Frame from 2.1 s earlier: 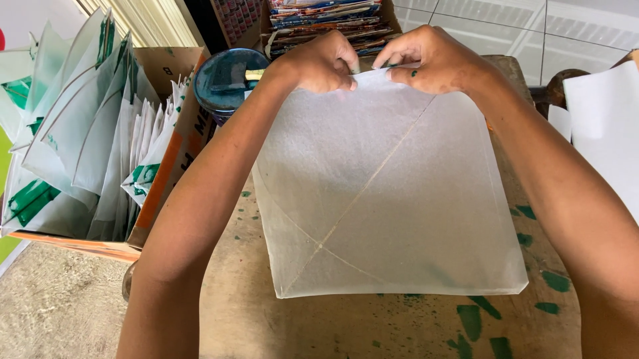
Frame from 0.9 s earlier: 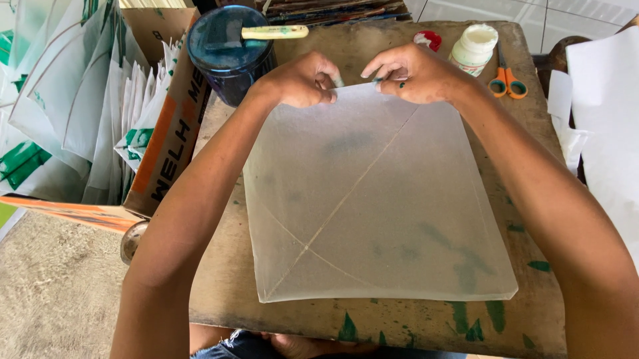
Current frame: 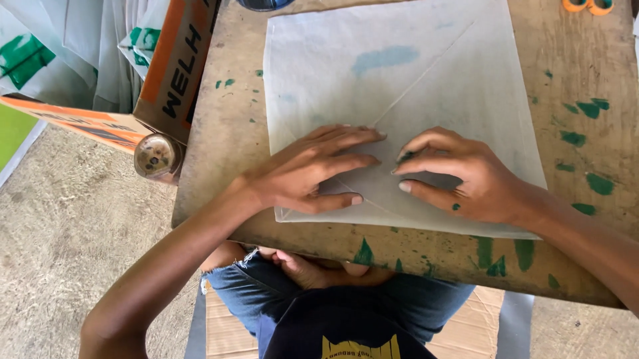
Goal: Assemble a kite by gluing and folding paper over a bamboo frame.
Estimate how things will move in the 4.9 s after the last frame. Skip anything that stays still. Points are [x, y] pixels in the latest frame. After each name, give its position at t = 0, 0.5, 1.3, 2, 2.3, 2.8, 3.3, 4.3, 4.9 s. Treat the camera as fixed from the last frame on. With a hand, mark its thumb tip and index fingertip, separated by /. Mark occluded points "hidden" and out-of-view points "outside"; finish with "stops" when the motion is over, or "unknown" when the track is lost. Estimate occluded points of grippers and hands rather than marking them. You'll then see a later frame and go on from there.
white paper kite with bamboo frame: [399, 110] [401, 104] [401, 97] [397, 95] [397, 96] [402, 94] stops
left hand: [361, 200]/[376, 163] [340, 219]/[367, 183] [334, 221]/[350, 197] [329, 224]/[338, 204] [319, 220]/[323, 210] [314, 216]/[313, 204] [312, 216]/[307, 205] [302, 212]/[298, 211] [304, 218]/[290, 213]
right hand: [406, 188]/[395, 172] [398, 222]/[386, 209] [396, 224]/[391, 218] [397, 220]/[383, 214] [387, 219]/[372, 215] [370, 210]/[351, 201] [364, 210]/[340, 208] [352, 221]/[326, 215] [388, 232]/[367, 219]

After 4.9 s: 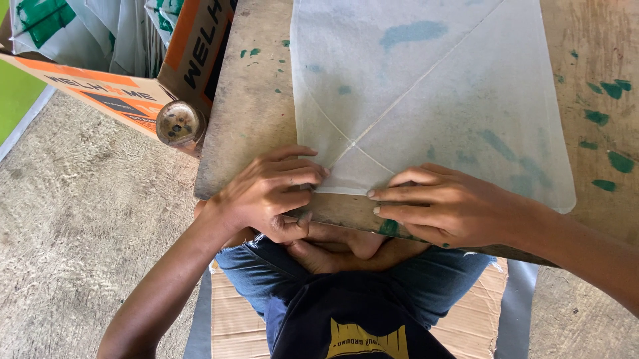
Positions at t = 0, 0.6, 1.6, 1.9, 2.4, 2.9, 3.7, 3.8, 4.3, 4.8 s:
white paper kite with bamboo frame: [424, 80] [430, 81] [423, 94] [427, 93] [424, 91] [427, 92] [427, 90] [429, 87] [425, 84] [419, 90]
left hand: [313, 210]/[299, 204] [356, 223]/[357, 203] [410, 247]/[403, 214] [416, 246]/[410, 214] [417, 248]/[410, 220] [423, 245]/[425, 219] [448, 244]/[453, 220] [448, 242]/[444, 220] [443, 243]/[449, 220] [407, 244]/[403, 217]
right hand: [400, 227]/[378, 213] [415, 226]/[395, 211] [471, 243]/[454, 222] [478, 241]/[459, 225] [481, 246]/[457, 230] [485, 245]/[456, 231] [536, 237]/[509, 212] [534, 238]/[511, 210] [521, 235]/[501, 207] [486, 232]/[450, 215]

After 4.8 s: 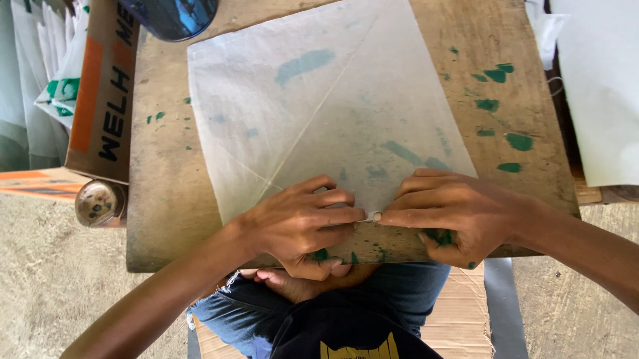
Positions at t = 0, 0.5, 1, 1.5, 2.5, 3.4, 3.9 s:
white paper kite with bamboo frame: [321, 114] [330, 115] [337, 115] [346, 114] [368, 119] [358, 125] [360, 125]
left hand: [345, 260]/[342, 233] [311, 260]/[312, 238] [281, 265]/[274, 247] [265, 273]/[256, 256] [384, 17]/[387, 20] outside outside
right hand: [418, 229]/[378, 223] [389, 232]/[349, 231] [346, 240]/[313, 238] [330, 245]/[307, 250] [460, 7]/outside outside outside

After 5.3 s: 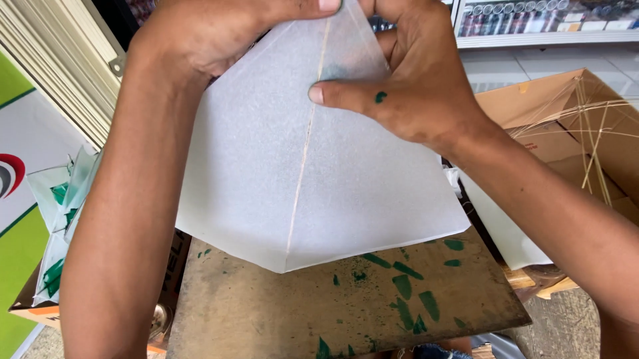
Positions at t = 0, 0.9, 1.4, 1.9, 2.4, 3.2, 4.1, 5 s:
white paper kite with bamboo frame: [315, 150] [315, 251] [324, 291] [326, 284] [301, 258] [307, 240] stops
left hand: outside/[310, 0] [206, 326]/[201, 316] [276, 280]/[279, 266] [344, 219]/[356, 213] [349, 218]/[357, 224] [355, 247]/[367, 248] [361, 285]/[361, 252] [362, 260]/[362, 244]
right hand: [308, 95]/[329, 43] [326, 191]/[321, 175] [345, 211]/[343, 198] [375, 188]/[366, 173] [375, 188]/[369, 172] [380, 183]/[374, 171] stops

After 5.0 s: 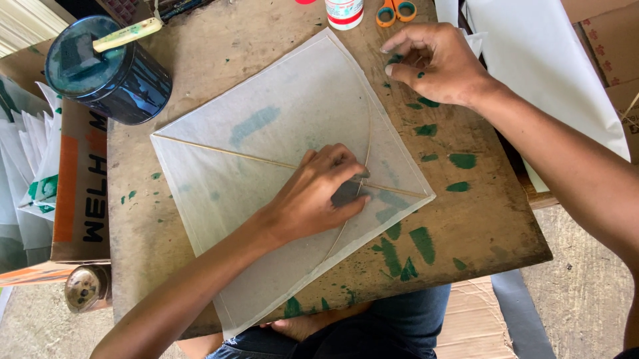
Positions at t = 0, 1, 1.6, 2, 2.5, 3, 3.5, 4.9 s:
left hand: [366, 198]/[364, 175] [355, 185]/[359, 179] [348, 187]/[351, 180] [355, 196]/[359, 186] [353, 194]/[360, 184] [355, 187]/[361, 179] [372, 142]/[361, 137] [359, 85]/[346, 81]
right hand: [387, 70]/[381, 52] [441, 113]/[376, 65] [403, 82]/[390, 32] [381, 68]/[354, 19] [394, 53]/[357, 1] [384, 48]/outside [392, 39]/[381, 3] [381, 37]/[382, 14]

